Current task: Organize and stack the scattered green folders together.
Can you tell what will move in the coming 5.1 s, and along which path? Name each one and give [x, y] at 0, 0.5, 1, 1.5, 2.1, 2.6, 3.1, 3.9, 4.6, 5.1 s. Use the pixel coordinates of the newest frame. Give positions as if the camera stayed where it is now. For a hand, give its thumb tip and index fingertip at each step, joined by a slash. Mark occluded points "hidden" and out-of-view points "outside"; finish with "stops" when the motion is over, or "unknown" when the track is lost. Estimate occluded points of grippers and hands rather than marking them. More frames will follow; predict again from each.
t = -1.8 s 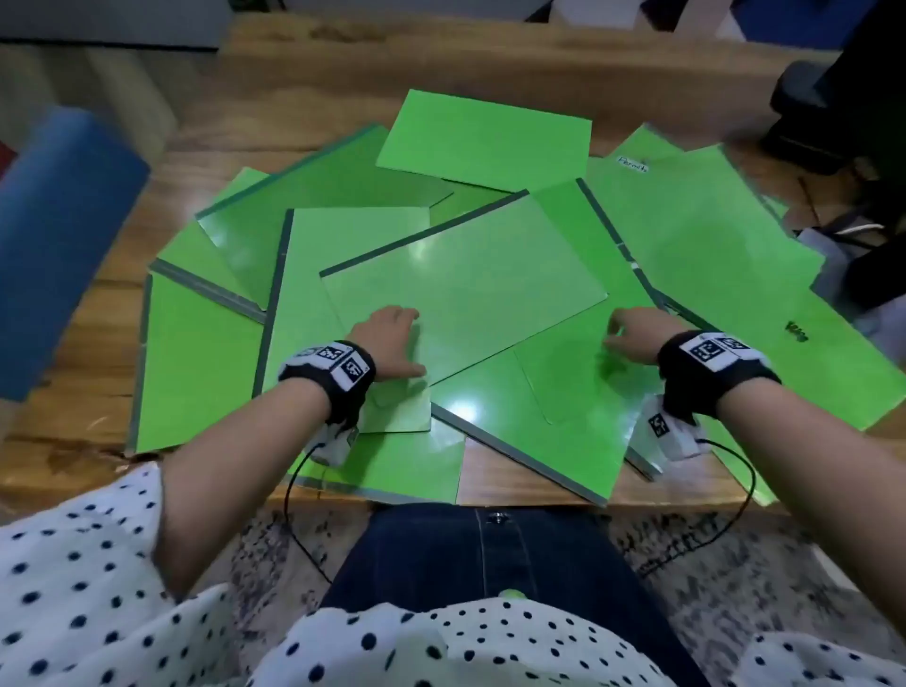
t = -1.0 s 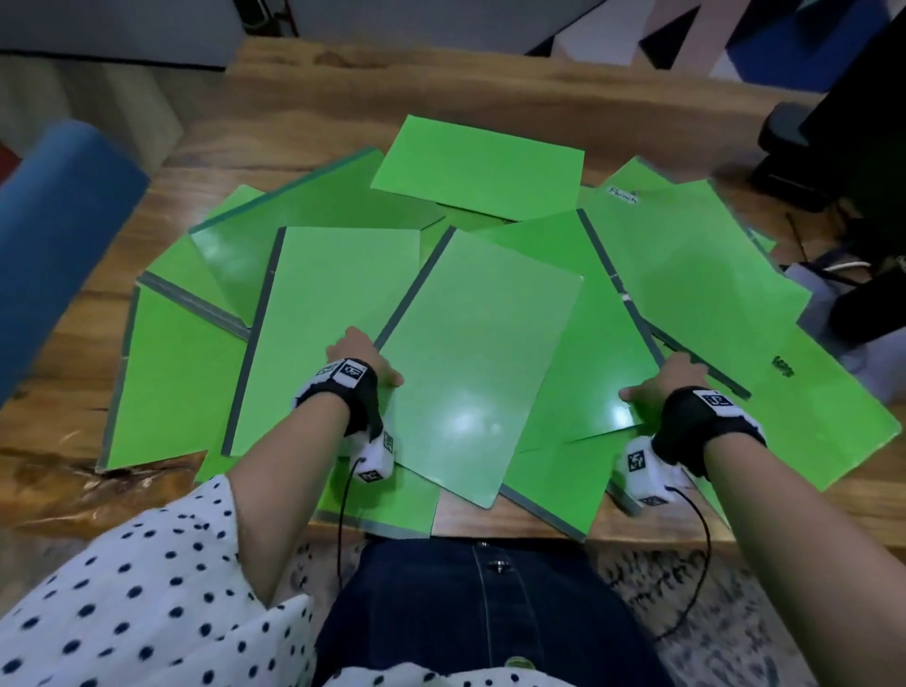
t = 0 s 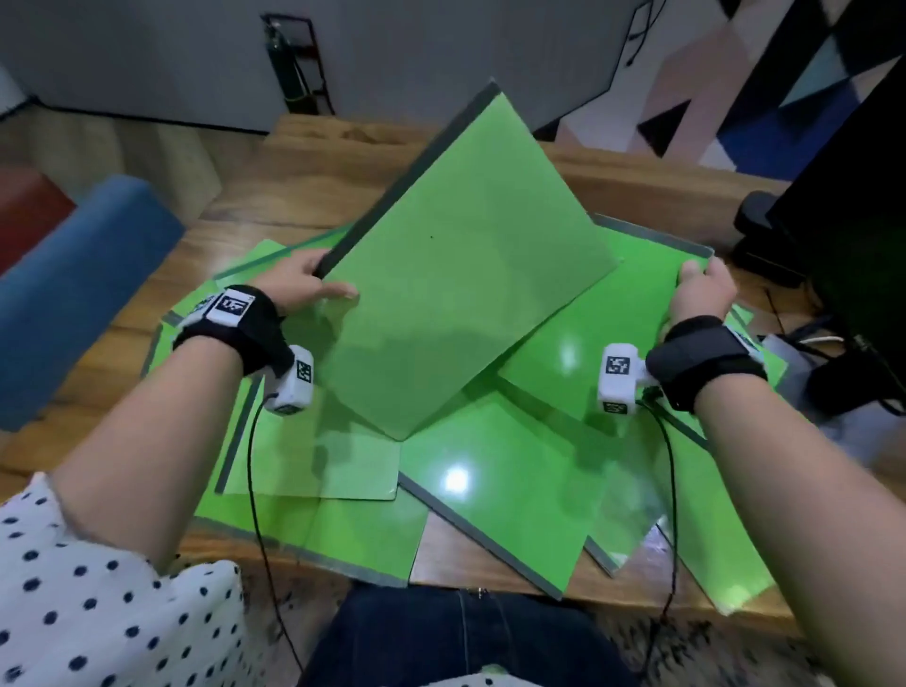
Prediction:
pale green folder with grey spine: [453, 269] [485, 325] [386, 313] [343, 393] [339, 379] [409, 324] [448, 342] [427, 350] [390, 348] [376, 318]
green folder with torn grey spine: [595, 326] [575, 215] [484, 277] [426, 317] [431, 318] hidden hidden [512, 317] [472, 316] [471, 302]
light green folder with grey spine: [319, 439] [319, 439] [319, 439] [319, 439] [359, 456] [394, 469] [514, 465] [474, 487] [406, 485] [382, 466]
bright green folder with grey spine: [510, 475] [510, 475] [510, 475] [510, 475] [503, 464] [589, 379] [573, 452] [533, 464] [492, 471] [480, 449]
left hand: [358, 293]/[343, 285] [405, 278]/[404, 253] [320, 308]/[307, 312] [280, 394]/[247, 392] [276, 378]/[266, 379] [344, 347]/[333, 352] [394, 365]/[382, 368] [373, 366]/[362, 374] [332, 366]/[323, 371] [311, 340]/[303, 344]
right hand: [694, 264]/[688, 274] [614, 192]/[624, 200] [562, 345]/[578, 322] [509, 440]/[553, 392] [506, 423]/[537, 385] [602, 344]/[652, 314] [587, 450]/[634, 402] [544, 466]/[608, 425] [500, 473]/[581, 448] [531, 411]/[562, 420]

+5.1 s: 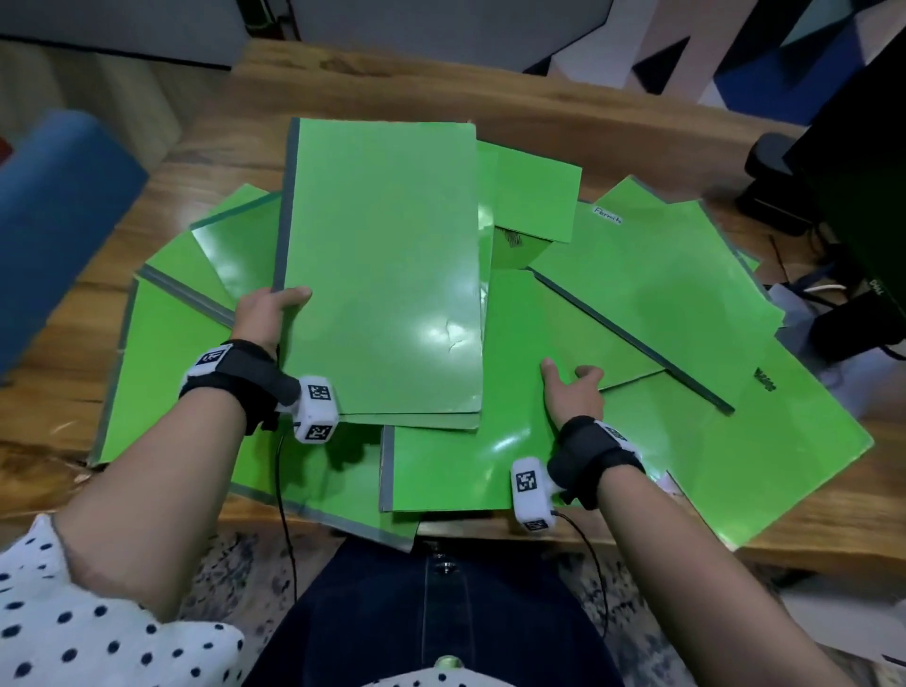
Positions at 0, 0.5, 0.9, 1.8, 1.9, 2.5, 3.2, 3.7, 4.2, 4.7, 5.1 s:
pale green folder with grey spine: [382, 266] [271, 225] [314, 246] [349, 307] stops
green folder with torn grey spine: [486, 248] [360, 178] [378, 203] [412, 248] [414, 247] [426, 251] [428, 249] [421, 248] [422, 245] [432, 249] hidden
light green folder with grey spine: [418, 421] [354, 349] [341, 399] hidden hidden hidden hidden hidden hidden hidden hidden
bright green folder with grey spine: [488, 404] [482, 367] [464, 311] [450, 379] [451, 378] [448, 376] [448, 378] [445, 378] [445, 378] [441, 377] [435, 398]
green folder labeled Permits: [658, 297] [658, 297] [658, 297] [658, 297] [658, 297] [665, 286] [613, 319] [593, 331] [599, 333] [671, 239] [526, 257]
left hand: [313, 291]/[305, 296] [198, 244]/[179, 259] [251, 259]/[235, 268] [390, 380]/[301, 360] [386, 381]/[304, 365] [383, 380]/[291, 365] [384, 377]/[300, 370] [390, 384]/[298, 372] [392, 380]/[319, 377] [389, 385]/[319, 388] [378, 378]/[296, 370]
right hand: [546, 363]/[576, 372] [554, 351]/[581, 367] [522, 326]/[550, 352] [557, 349]/[584, 347] [589, 332]/[624, 311] [623, 324]/[626, 302] [537, 329]/[570, 315] [605, 329]/[664, 291] [615, 305]/[665, 299] [694, 203]/[770, 152] [585, 240]/[635, 267]

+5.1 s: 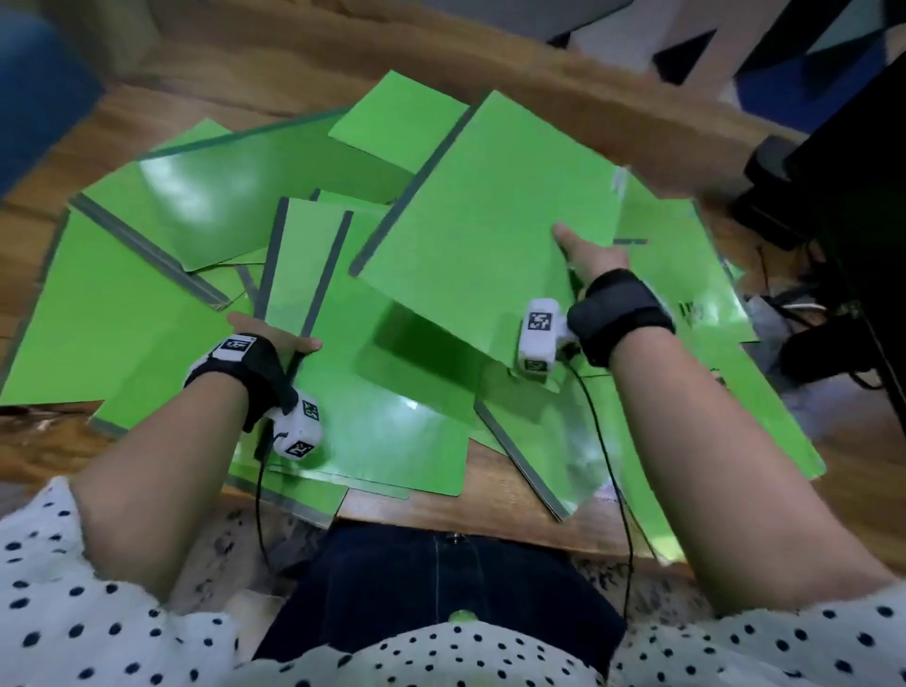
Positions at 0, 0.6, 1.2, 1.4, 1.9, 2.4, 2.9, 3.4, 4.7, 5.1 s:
pale green folder with grey spine: [297, 266] [312, 251] hidden hidden hidden hidden hidden hidden hidden hidden
green folder labeled Permits: [493, 234] [406, 348] [377, 289] [380, 300] [376, 298] [373, 303] [335, 270] [220, 224] [243, 243] [298, 236]
plain bright green folder: [396, 120] [396, 120] [396, 120] [396, 120] [418, 142] [412, 118] outside outside [167, 60] [239, 11]
green folder with teal spine: [248, 181] [248, 181] [248, 181] [248, 181] [248, 181] [248, 181] [248, 181] hidden [279, 76] [376, 43]
left hand: [319, 347]/[232, 328] [374, 314]/[316, 332] [337, 261]/[288, 283] [338, 279]/[288, 294] [335, 282]/[281, 288] [330, 281]/[284, 292] [293, 273]/[259, 274] [173, 226]/[148, 237] [202, 220]/[162, 236] [257, 213]/[220, 227]
right hand: [555, 221]/[608, 258] [446, 343]/[510, 318] [528, 243]/[537, 258] [524, 228]/[531, 237] [483, 208]/[522, 226] [517, 188]/[545, 174] [539, 134]/[588, 108] [459, 159]/[495, 160] [387, 183]/[416, 193] [492, 179]/[513, 189]

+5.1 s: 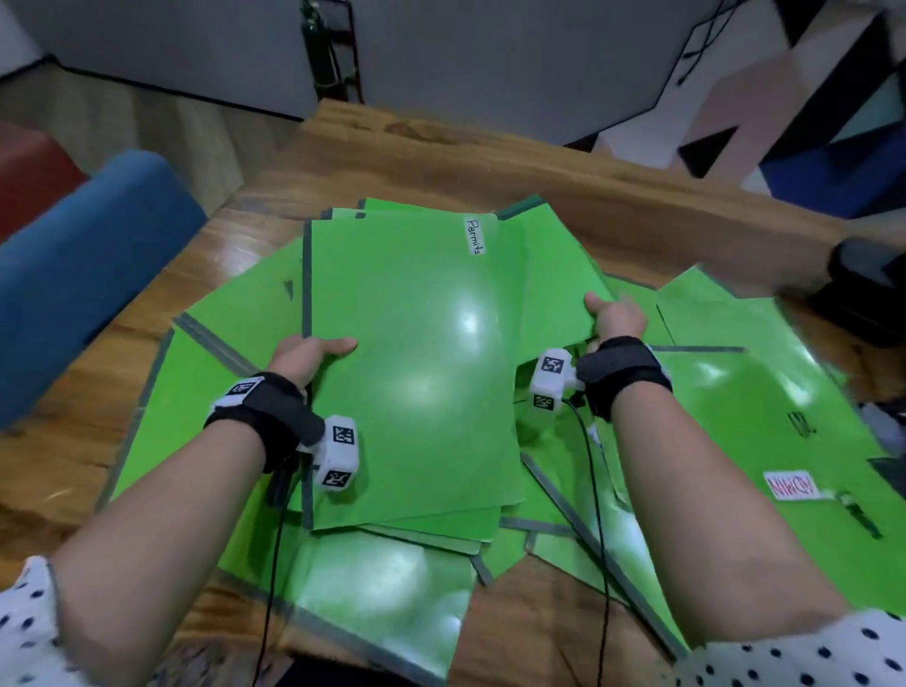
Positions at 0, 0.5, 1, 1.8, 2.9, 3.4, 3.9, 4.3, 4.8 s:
green folder labeled Permits: [411, 368] [505, 434] [503, 473] [502, 465] hidden hidden hidden hidden hidden
plain bright green folder: [552, 283] [670, 427] [663, 424] [716, 370] [521, 502] [515, 498] [516, 496] [515, 492] [478, 495]
green folder with teal spine: [521, 207] hidden hidden outside hidden hidden hidden hidden hidden
green folder labeled ADMIN: [715, 425] [715, 425] [715, 425] [715, 425] [715, 425] [715, 415] [715, 405] [722, 261] [624, 499]
left hand: [364, 341]/[320, 349] [460, 401]/[409, 399] [458, 443]/[412, 447] [485, 432]/[429, 430] [480, 457]/[421, 459] [470, 456]/[409, 453] [475, 457]/[406, 453] [467, 460]/[410, 449] [448, 464]/[395, 452]
right hand: [587, 296]/[603, 302] [720, 359]/[738, 382] [664, 449]/[682, 446] [810, 231]/[795, 206] [630, 473]/[645, 449] unknown

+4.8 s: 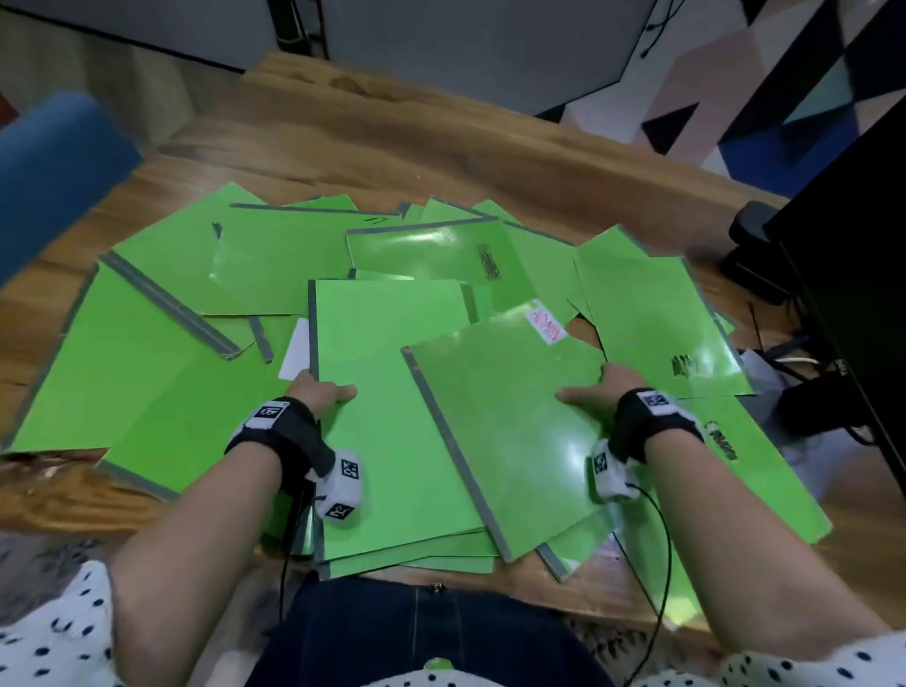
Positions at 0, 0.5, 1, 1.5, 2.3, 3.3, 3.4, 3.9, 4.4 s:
plain bright green folder: [382, 418] [378, 415] [393, 418] [403, 410] [387, 300] [389, 300] [391, 300] [389, 301] [373, 301]
green folder labeled ADMIN: [517, 425] [518, 429] [572, 423] [646, 260] [412, 437] [422, 416] [422, 418] [428, 441] [416, 463]
glossy green folder with grey spine: [573, 545] [572, 549] [597, 543] [658, 430] hidden hidden hidden hidden hidden
green folder with black scribble: [662, 326] [662, 326] [662, 326] [662, 326] [662, 326] [654, 298] [665, 294] [671, 216] [545, 342]
left hand: [354, 389]/[308, 381] [352, 388]/[306, 377] [356, 383]/[308, 377] [357, 384]/[319, 385] [377, 396]/[322, 398] [368, 396]/[310, 390] stops
right hand: [555, 395]/[588, 380] [548, 418]/[619, 385] [587, 377]/[617, 364] [672, 214]/[717, 183] [465, 422]/[492, 397] [600, 393]/[609, 402] [612, 377]/[620, 388] [715, 220]/[712, 222] [673, 294]/[677, 290]

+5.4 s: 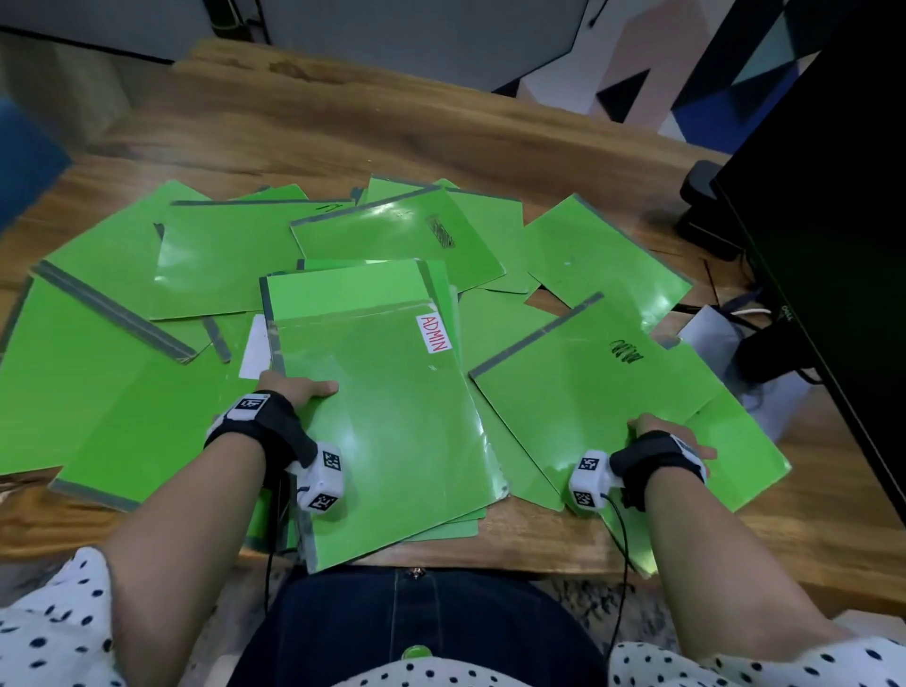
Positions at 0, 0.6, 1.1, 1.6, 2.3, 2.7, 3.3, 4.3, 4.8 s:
plain bright green folder: [344, 290] [346, 288] [345, 288] [323, 290] [349, 284] stops
green folder labeled ADMIN: [385, 429] [386, 432] [385, 430] [376, 451] hidden hidden hidden hidden hidden
green folder with black scribble: hidden [572, 370] [582, 356] [498, 276] [392, 415] [396, 417] [392, 422] [351, 401] [352, 397]
green folder with scribbled-out label: hidden [676, 377] [599, 394] [473, 423] hidden hidden hidden hidden hidden
matte green folder with grey spine: [498, 333] [498, 333] [498, 333] [498, 333] [498, 333] [528, 376] [578, 277] [468, 385] [468, 385]
left hand: [335, 386]/[270, 385] [334, 387]/[272, 386] [335, 387]/[274, 386] [336, 383]/[276, 386] [341, 386]/[278, 387] [342, 385]/[278, 386] [341, 384]/[275, 383] [340, 390]/[304, 392] [342, 388]/[296, 392]

